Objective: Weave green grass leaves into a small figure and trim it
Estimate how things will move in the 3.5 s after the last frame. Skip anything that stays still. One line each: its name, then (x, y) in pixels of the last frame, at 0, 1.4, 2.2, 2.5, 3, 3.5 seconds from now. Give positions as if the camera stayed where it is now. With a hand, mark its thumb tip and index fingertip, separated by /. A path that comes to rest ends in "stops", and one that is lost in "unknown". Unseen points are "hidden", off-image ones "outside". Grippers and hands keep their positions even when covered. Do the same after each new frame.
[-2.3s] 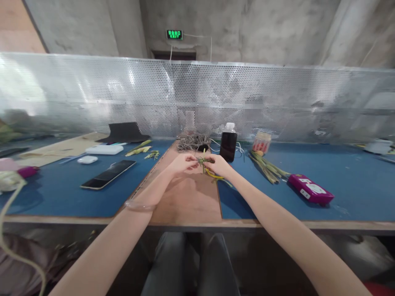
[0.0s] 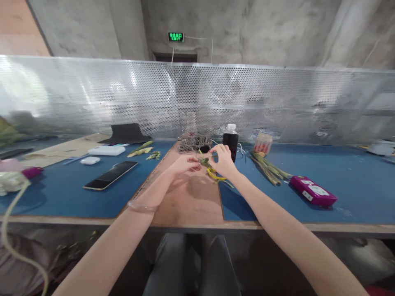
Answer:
right hand: (210, 158)/(209, 154) (200, 167)/(203, 160) (204, 160)/(202, 162) (205, 162)/(203, 165) stops

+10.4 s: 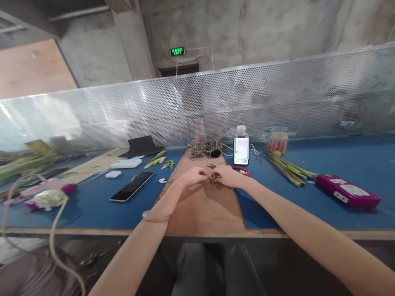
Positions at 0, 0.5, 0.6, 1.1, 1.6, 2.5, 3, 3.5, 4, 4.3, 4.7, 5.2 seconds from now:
left hand: (209, 178)/(208, 179) (209, 182)/(212, 179) (209, 182)/(211, 180) (210, 181)/(209, 183) (210, 182)/(210, 184) (208, 180)/(212, 181) (210, 174)/(209, 177) (211, 172)/(207, 176) (209, 170)/(208, 173) (208, 171)/(209, 172) (209, 174)/(209, 174) (208, 179)/(212, 178)
right hand: (215, 179)/(213, 179) (212, 183)/(213, 180) (213, 181)/(213, 181) (213, 182)/(214, 183) (214, 180)/(215, 184) (216, 181)/(213, 182) (216, 173)/(214, 174) (237, 164)/(237, 166) (245, 173)/(242, 174) (251, 163)/(248, 161) (232, 172)/(238, 170) (227, 173)/(232, 171)

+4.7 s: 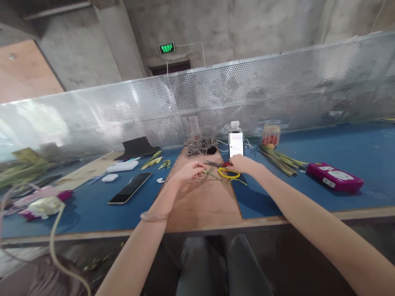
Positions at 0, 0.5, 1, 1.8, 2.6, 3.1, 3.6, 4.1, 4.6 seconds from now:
right hand: (227, 167)/(233, 165) (223, 168)/(228, 165) (211, 178)/(212, 179) (212, 178)/(212, 180) (212, 180)/(212, 182) (214, 177)/(215, 180) (213, 177)/(214, 179) (214, 174)/(213, 176) (243, 158)/(242, 156)

